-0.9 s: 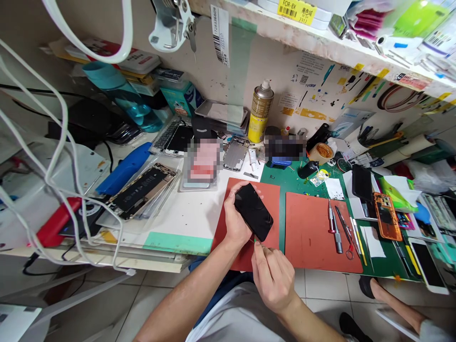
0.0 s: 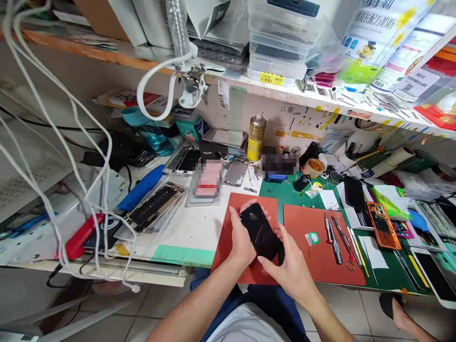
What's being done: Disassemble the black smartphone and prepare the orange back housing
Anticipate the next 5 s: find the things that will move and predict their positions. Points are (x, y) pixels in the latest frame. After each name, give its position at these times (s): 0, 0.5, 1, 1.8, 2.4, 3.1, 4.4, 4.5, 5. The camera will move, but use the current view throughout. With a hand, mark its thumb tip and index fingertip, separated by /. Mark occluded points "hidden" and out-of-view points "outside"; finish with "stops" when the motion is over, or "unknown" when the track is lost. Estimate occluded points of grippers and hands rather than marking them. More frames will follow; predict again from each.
black smartphone: (259, 232) (261, 235) (263, 233) (267, 233) (266, 239) (276, 242) stops
left hand: (232, 205)/(254, 202) (236, 208)/(257, 207) (241, 205)/(261, 205) (251, 202)/(263, 204) (236, 216)/(254, 207) (259, 259)/(265, 224) (257, 251)/(262, 222) stops
right hand: (263, 257)/(277, 223) (267, 260)/(272, 225) (272, 260)/(267, 228) (272, 259)/(266, 232) (273, 258)/(270, 224) (295, 247)/(277, 228) (295, 255)/(306, 232) (291, 254)/(303, 231) (291, 252)/(300, 232)

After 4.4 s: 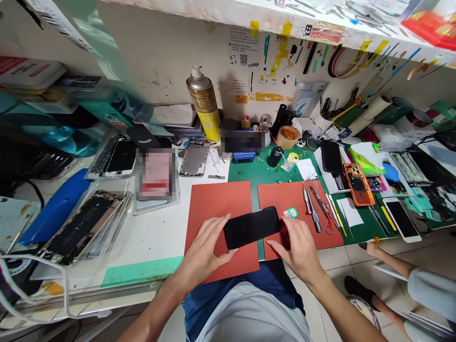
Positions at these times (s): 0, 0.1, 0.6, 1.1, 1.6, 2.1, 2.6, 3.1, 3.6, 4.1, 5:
left hand: (233, 245)/(231, 215) (233, 245)/(230, 214) (232, 245)/(233, 217) (234, 246)/(232, 215) (230, 247)/(232, 218) (228, 246)/(231, 220) (228, 248)/(229, 224) (227, 251)/(229, 227) (227, 248)/(228, 226) (227, 247)/(228, 225) (228, 250)/(226, 221)
right hand: (273, 239)/(281, 214) (269, 238)/(278, 213) (269, 237)/(275, 216) (272, 234)/(276, 215) (272, 237)/(274, 220) (266, 242)/(263, 208) (242, 278)/(237, 265) (226, 286)/(223, 269) (261, 267)/(253, 260) (244, 291)/(235, 283) (264, 242)/(273, 220)

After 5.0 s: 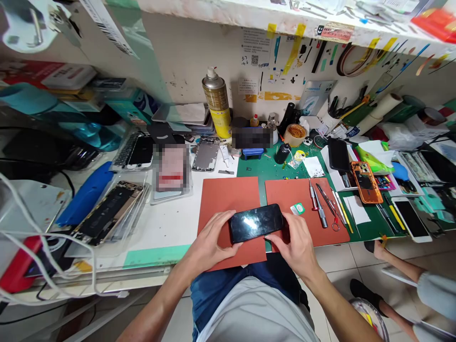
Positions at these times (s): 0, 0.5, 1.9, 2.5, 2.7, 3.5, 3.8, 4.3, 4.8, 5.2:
right hand: (271, 233)/(281, 213) (274, 231)/(280, 212) (272, 229)/(265, 208) (271, 228)/(267, 209) (272, 228)/(267, 209) (270, 228)/(265, 206) (271, 228)/(264, 206) (272, 229)/(267, 202) (272, 229)/(262, 201) (272, 228)/(263, 201)

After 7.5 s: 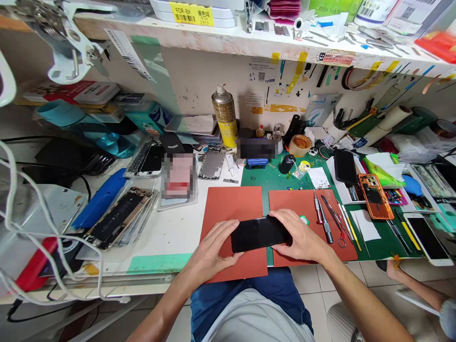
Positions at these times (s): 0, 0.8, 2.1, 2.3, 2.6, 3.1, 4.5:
left hand: (237, 248)/(239, 223) (237, 250)/(243, 222) (232, 249)/(252, 230) (232, 248)/(252, 231) (231, 248)/(250, 230) (234, 249)/(249, 228) (235, 237)/(247, 223)
right hand: (274, 243)/(267, 214) (285, 241)/(271, 214) (286, 239)/(268, 215) (287, 238)/(267, 215) (288, 237)/(266, 215) (290, 237)/(270, 216) (282, 218)/(286, 229)

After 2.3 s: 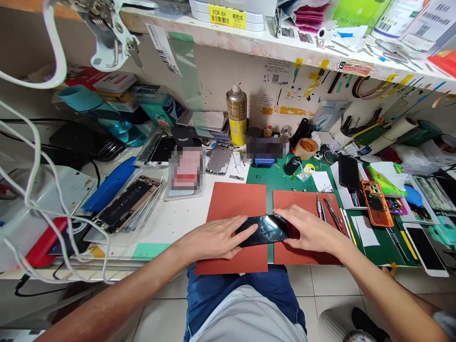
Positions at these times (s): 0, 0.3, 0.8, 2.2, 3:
left hand: (234, 243)/(255, 227) (233, 242)/(253, 226) (236, 244)/(253, 224) (239, 231)/(251, 219) (242, 213)/(247, 208)
right hand: (288, 237)/(271, 213) (289, 236)/(270, 213) (292, 236)/(274, 214) (287, 216)/(289, 227) (295, 247)/(298, 248)

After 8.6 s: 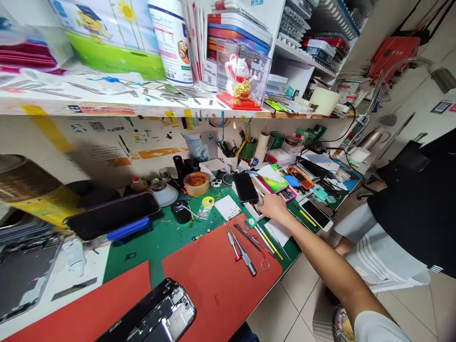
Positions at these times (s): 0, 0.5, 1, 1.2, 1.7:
gray precision screwdriver: hidden (289, 173) (254, 190) (246, 257) (219, 289)
right hand: (256, 203)/(259, 198) (289, 171)/(288, 176) (250, 180)/(261, 190) (240, 225)/(243, 236) (220, 269)/(226, 278)

